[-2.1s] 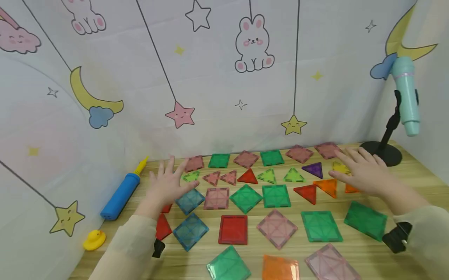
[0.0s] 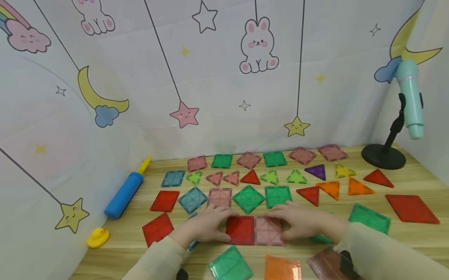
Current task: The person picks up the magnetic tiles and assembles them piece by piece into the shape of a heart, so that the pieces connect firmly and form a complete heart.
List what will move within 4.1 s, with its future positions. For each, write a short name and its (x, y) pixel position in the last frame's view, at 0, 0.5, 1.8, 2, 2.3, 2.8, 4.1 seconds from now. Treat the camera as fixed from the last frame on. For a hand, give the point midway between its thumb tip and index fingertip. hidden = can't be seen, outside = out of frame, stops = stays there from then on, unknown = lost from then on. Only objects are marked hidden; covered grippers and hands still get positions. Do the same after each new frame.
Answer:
green square magnetic tile: (231, 266) (233, 265) (239, 261) (239, 264) stops
orange square magnetic tile: (283, 269) (283, 268) (272, 261) (271, 263) stops
pink square magnetic tile: (331, 266) (331, 266) (331, 266) (331, 266) (331, 266) (316, 262) (281, 228)
left hand: (233, 225) (227, 251) (233, 243) (232, 247) (231, 248) (228, 249) (231, 245)
right hand: (266, 224) (275, 246) (271, 240) (271, 244) (289, 247) (302, 262) (274, 220)

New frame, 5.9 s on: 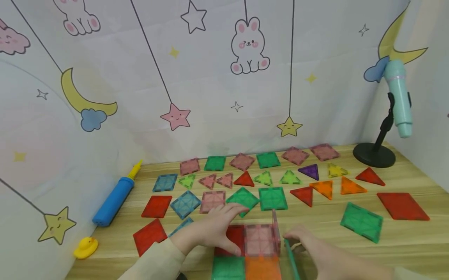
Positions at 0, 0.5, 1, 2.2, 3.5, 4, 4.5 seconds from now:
pink square magnetic tile: (276, 232) (276, 232) (276, 232) (262, 236) (277, 219) (283, 233) (281, 230)
green square magnetic tile: (292, 261) hidden hidden (300, 271) stops
left hand: (241, 227) (252, 232) (250, 232) (248, 229) (246, 228) (259, 225) (274, 226)

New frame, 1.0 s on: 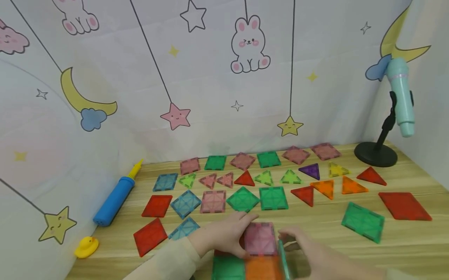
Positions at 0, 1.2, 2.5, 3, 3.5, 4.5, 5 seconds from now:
pink square magnetic tile: (260, 238) (262, 237) (277, 220) (283, 234) (280, 231) (275, 237) (272, 232)
green square magnetic tile: hidden (300, 271) (300, 271) (300, 271) (300, 271) (297, 272) (288, 266)
left hand: (251, 232) (248, 229) (247, 228) (260, 225) (275, 226) (274, 226) (270, 221)

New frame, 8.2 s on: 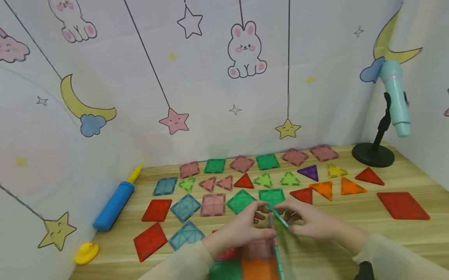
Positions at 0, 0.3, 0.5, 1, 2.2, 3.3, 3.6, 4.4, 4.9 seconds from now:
green square magnetic tile: (279, 217) (274, 214) (269, 215) (261, 218) (254, 218) stops
blue square magnetic tile: (187, 236) (187, 236) (187, 236) (187, 236) (187, 236) (191, 238) (193, 228) (227, 222) (225, 222)
left hand: (266, 213) (265, 211) (264, 210) (261, 210) (253, 208) (192, 239) (192, 229) (220, 209) (206, 212)
right hand: (275, 215) (273, 214) (272, 210) (264, 211) stops

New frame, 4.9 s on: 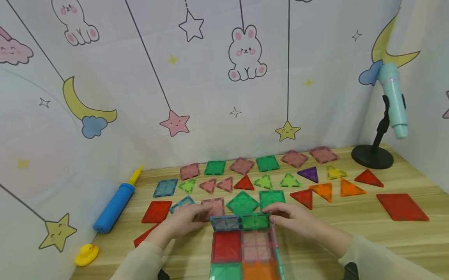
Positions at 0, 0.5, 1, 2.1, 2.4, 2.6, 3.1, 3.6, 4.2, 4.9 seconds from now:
pink square magnetic tile: (213, 207) (198, 226) (199, 241) (200, 236) stops
blue square magnetic tile: (182, 205) (182, 205) (182, 205) (187, 212) (190, 212) (193, 213) (190, 220) (193, 252) (197, 262) (199, 267)
red square magnetic tile: (144, 236) (144, 236) (144, 236) (144, 236) (144, 236) (144, 236) (144, 236) (144, 236) (144, 236) (154, 239)
left hand: (207, 214) (199, 227) (203, 233) (178, 210) (191, 211) (200, 213) (197, 213) (195, 243) (197, 259) (168, 238)

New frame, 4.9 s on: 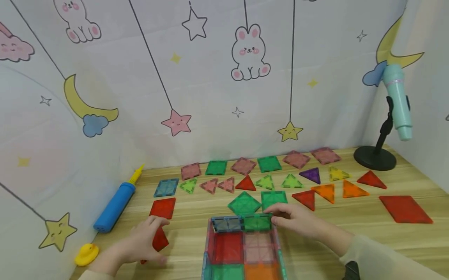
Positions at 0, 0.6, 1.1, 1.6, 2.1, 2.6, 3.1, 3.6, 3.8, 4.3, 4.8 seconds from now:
red square magnetic tile: (157, 241) (176, 235) (192, 206) (223, 208) (222, 242) (221, 271) hidden hidden hidden hidden hidden
left hand: (169, 238) (182, 233) (197, 201) (229, 201) (211, 226) (208, 263) (207, 279) (207, 269) (209, 261) (216, 244) (224, 218)
right hand: (263, 213) (261, 214) (256, 196) (234, 208) (238, 227) (238, 261) outside (249, 214) (268, 198) (280, 209) (278, 202)

